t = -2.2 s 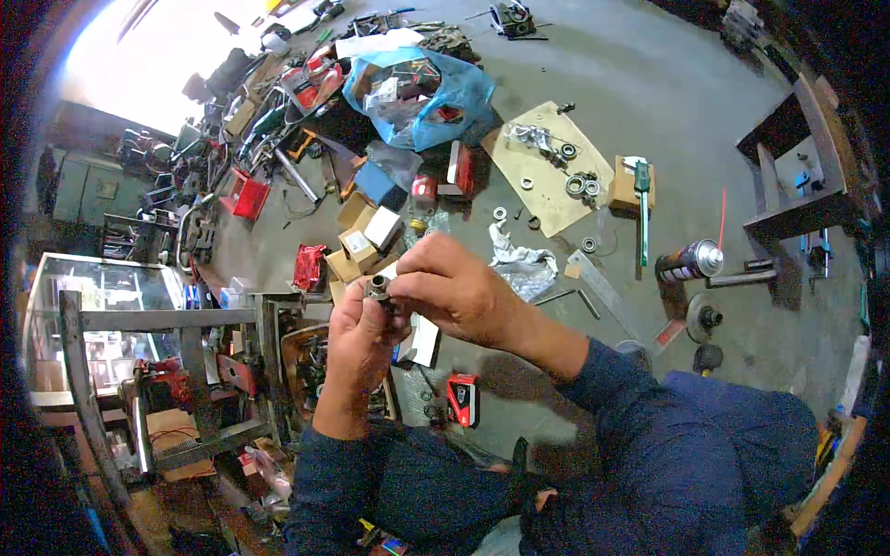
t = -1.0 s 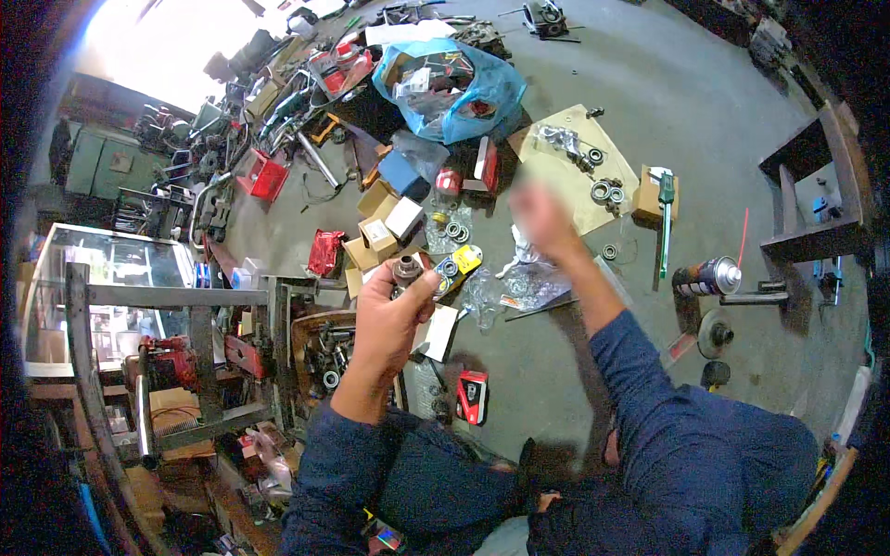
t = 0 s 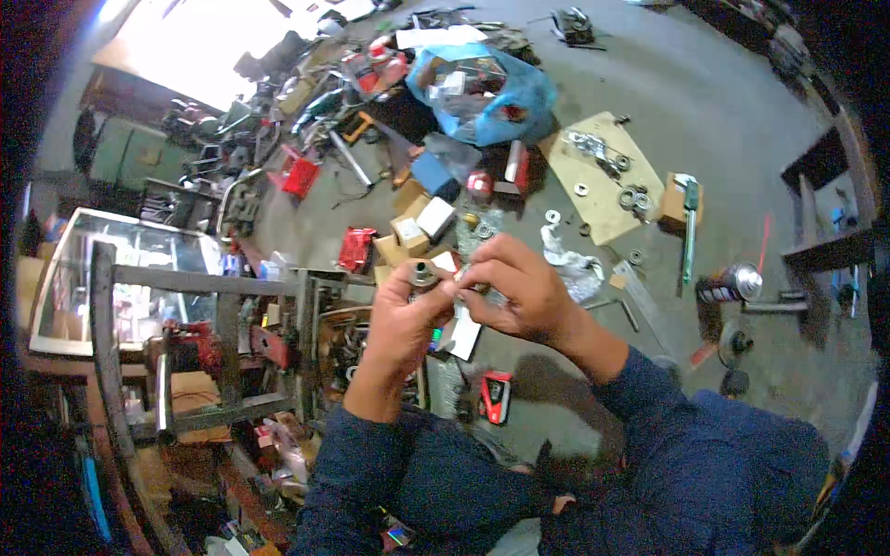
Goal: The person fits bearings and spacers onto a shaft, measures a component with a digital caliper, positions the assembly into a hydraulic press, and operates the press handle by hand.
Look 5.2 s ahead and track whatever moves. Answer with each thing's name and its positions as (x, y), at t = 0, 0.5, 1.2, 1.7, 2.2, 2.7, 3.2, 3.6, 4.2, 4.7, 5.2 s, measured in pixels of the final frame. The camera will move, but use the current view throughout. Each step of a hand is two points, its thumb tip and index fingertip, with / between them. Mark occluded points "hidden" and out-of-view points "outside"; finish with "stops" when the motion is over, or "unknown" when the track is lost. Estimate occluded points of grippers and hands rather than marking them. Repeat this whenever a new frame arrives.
short steel shaft assembly: (421, 275) (444, 278) (444, 285) (444, 278) (443, 277) (445, 273) (435, 268) (443, 267) (442, 270) (446, 272) (449, 272)
left hand: (451, 282)/(444, 277) (462, 297)/(452, 269) (455, 302)/(451, 261) (451, 286)/(447, 253) (444, 286)/(434, 251) (445, 282)/(438, 251) (437, 281)/(431, 253) (442, 278)/(437, 250) (447, 283)/(438, 255) (450, 279)/(445, 253) (435, 279)/(455, 251)
right hand: (466, 300)/(474, 280) (473, 292)/(485, 275) (476, 298)/(482, 290) (468, 291)/(473, 286) (460, 282)/(466, 280) (465, 279)/(470, 276) (462, 293)/(458, 273) (461, 288)/(461, 272) (471, 297)/(462, 272) (465, 289)/(464, 270) (467, 299)/(465, 276)

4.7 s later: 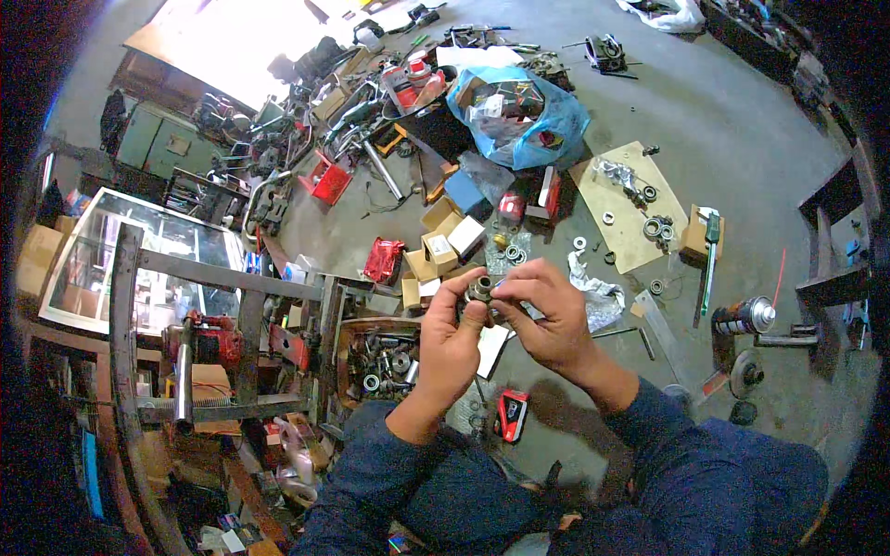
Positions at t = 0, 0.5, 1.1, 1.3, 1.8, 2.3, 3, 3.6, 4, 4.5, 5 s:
short steel shaft assembly: (480, 291) (484, 291) (496, 300) (501, 299) (454, 267) (454, 277) (454, 280) (478, 295) stops
left hand: (483, 298)/(480, 273) (471, 297)/(490, 271) (485, 299)/(502, 279) (495, 302)/(508, 277) (479, 278)/(472, 259) (485, 282)/(477, 276) (482, 287)/(476, 281) (483, 313)/(491, 279) (491, 312)/(488, 279) (491, 309)/(479, 279) (486, 308)/(481, 283)
right hand: (498, 309)/(499, 291) (499, 318)/(501, 297) (621, 210)/(621, 204) (627, 233)/(625, 228) (611, 232)/(611, 229) (500, 291)/(501, 274) (500, 300)/(502, 290) (507, 311)/(511, 299) (506, 310)/(510, 301) (507, 305)/(508, 301) (502, 300)/(503, 298)

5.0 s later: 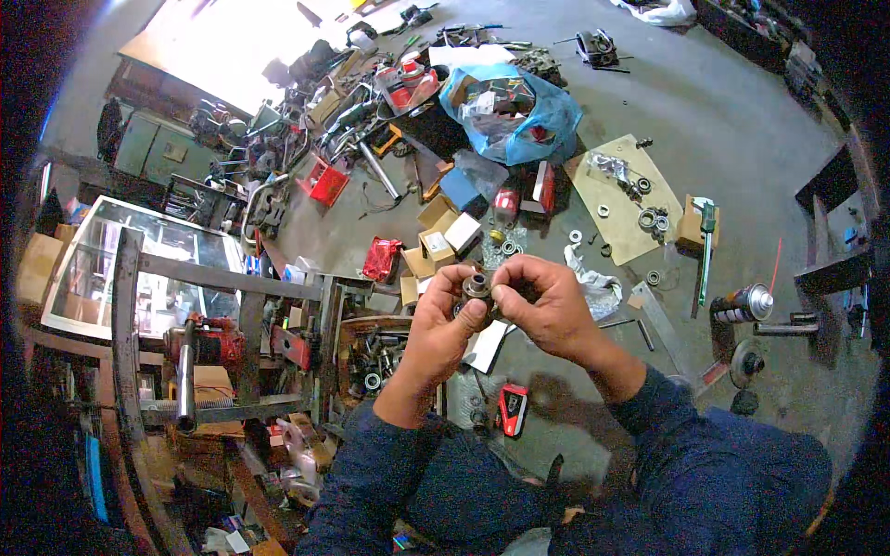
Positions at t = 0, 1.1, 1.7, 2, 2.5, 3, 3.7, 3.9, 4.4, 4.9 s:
short steel shaft assembly: (476, 288) (482, 295) (484, 295) (484, 293) (479, 301) (474, 294) (470, 307) (469, 306) (477, 307) (479, 298)
left hand: (482, 300)/(477, 276) (496, 314)/(480, 278) (496, 308)/(477, 283) (487, 304)/(483, 277) (485, 313)/(478, 279) (462, 302)/(480, 275) (454, 302)/(479, 284) (456, 307)/(473, 282) (458, 304)/(478, 288) (470, 304)/(477, 283)
right hand: (497, 292)/(499, 290) (507, 299)/(507, 291) (506, 286)/(509, 285) (506, 289)/(506, 287) (508, 298)/(507, 288) (507, 315)/(512, 307) (497, 337)/(497, 322) (504, 321)/(510, 307) stops

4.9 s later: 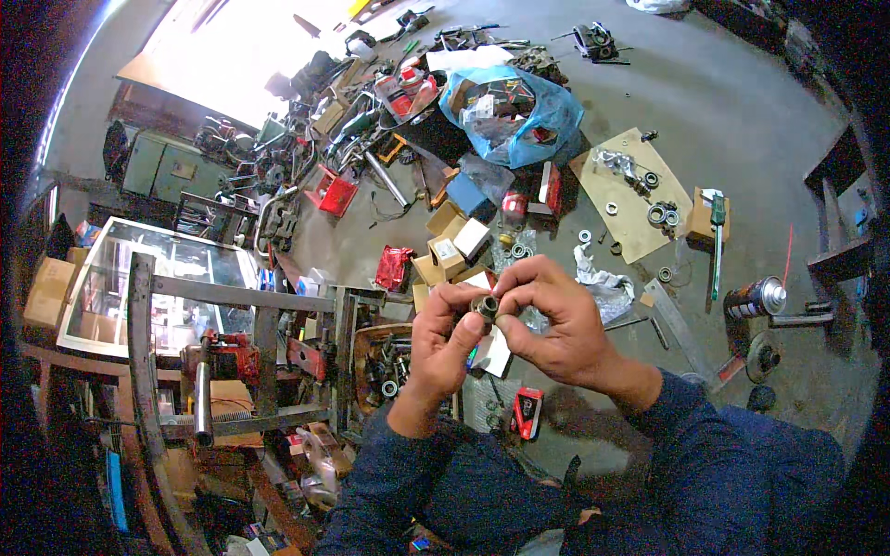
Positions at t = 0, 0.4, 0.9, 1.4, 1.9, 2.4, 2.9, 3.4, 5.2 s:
short steel shaft assembly: (483, 309) (481, 309) (486, 306) (485, 303) (485, 303) (491, 302) (484, 311) (463, 300) (475, 311)
left hand: (474, 316)/(481, 294) (495, 325)/(473, 292) (502, 320)/(480, 292) (501, 319)/(478, 293) (503, 316)/(476, 292) (503, 317)/(487, 287) (460, 309)/(497, 291) (492, 309)/(478, 280) (502, 321)/(471, 285)
right hand: (506, 325)/(508, 314) (506, 318)/(510, 311) (504, 307)/(509, 309) (506, 310)/(508, 307) (510, 307)/(509, 303) (518, 301)/(519, 303) (526, 297)/(533, 291) (512, 311)/(525, 288) (520, 324)/(521, 314)

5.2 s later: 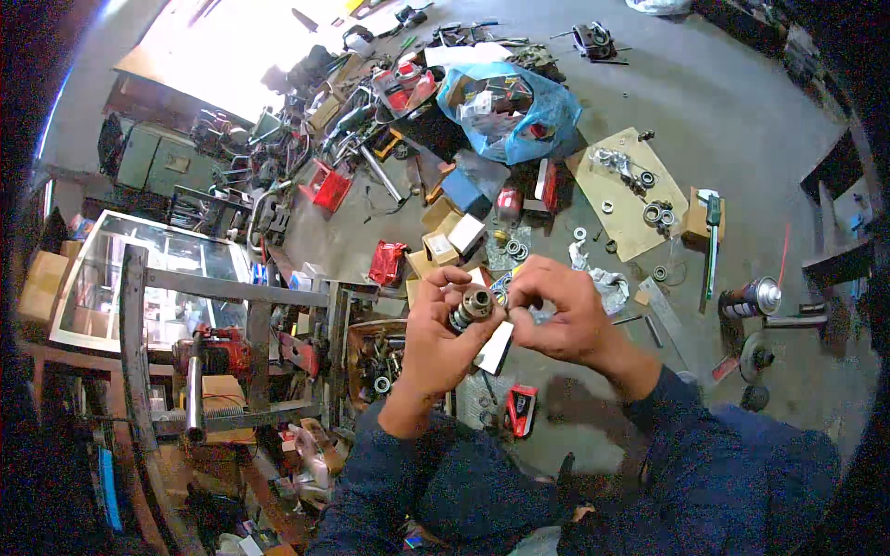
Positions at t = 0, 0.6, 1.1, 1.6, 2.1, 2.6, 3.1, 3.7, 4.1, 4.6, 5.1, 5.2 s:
short steel shaft assembly: (471, 306) (486, 296) (491, 297) (491, 298) (492, 300) (492, 297) (478, 288) (486, 293) (469, 291) (483, 276) stops
steel ball bearing: (661, 274) (661, 274) (661, 274) (661, 274) (661, 274) (661, 274) (661, 274) (661, 274) (655, 250) (649, 229) (536, 252) (533, 255)
left hand: (499, 316)/(468, 279) (493, 314)/(473, 281) (491, 310)/(477, 284) (489, 309)/(479, 285) (490, 310)/(481, 286) (489, 308)/(481, 284) (481, 301)/(469, 279) (476, 289)/(485, 276) (451, 268)/(481, 260) (479, 273)/(481, 259) (482, 280)/(485, 263) (482, 282)/(484, 265)
right hand: (517, 319)/(519, 309) (508, 306)/(511, 304) (506, 300)/(506, 298) (506, 303)/(512, 302) (507, 304)/(511, 302) (506, 304)/(512, 302) (503, 308)/(503, 292) (502, 299)/(504, 286) (642, 238)/(650, 235) (638, 232)/(645, 235) (558, 232)/(533, 249) (552, 238)/(526, 254)

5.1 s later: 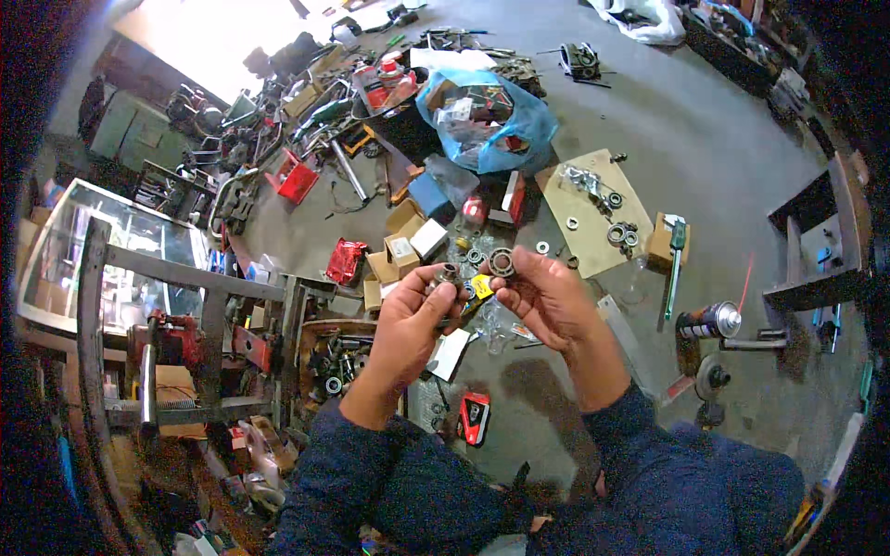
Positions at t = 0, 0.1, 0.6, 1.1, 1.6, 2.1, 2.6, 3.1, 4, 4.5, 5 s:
short steel shaft assembly: (448, 282) (444, 280) (440, 287) (438, 286) (439, 284) (451, 292) (453, 295) (449, 309) (454, 302) (456, 304) (446, 290)
steel ball bearing: (502, 263) (499, 265) (489, 277) (477, 280) (481, 289) (484, 284) (485, 283) (495, 267) (485, 285) (477, 296) (455, 278)
left hand: (446, 286)/(450, 270) (446, 288)/(448, 271) (441, 295)/(443, 277) (439, 295)/(441, 275) (439, 292)/(441, 270) (457, 306)/(450, 274) (462, 310)/(452, 279) (472, 321)/(454, 288) (469, 319)/(455, 281) (460, 317)/(453, 286) (463, 305)/(457, 278)
right hand: (526, 245)/(499, 260) (520, 250)/(492, 264) (503, 277)/(488, 278) (481, 304)/(486, 278) (477, 308)/(500, 263) (483, 307)/(495, 262) (486, 305)/(495, 263) (511, 266)/(497, 267) (487, 301)/(488, 282) (480, 316)/(476, 277) (458, 302)/(450, 258)

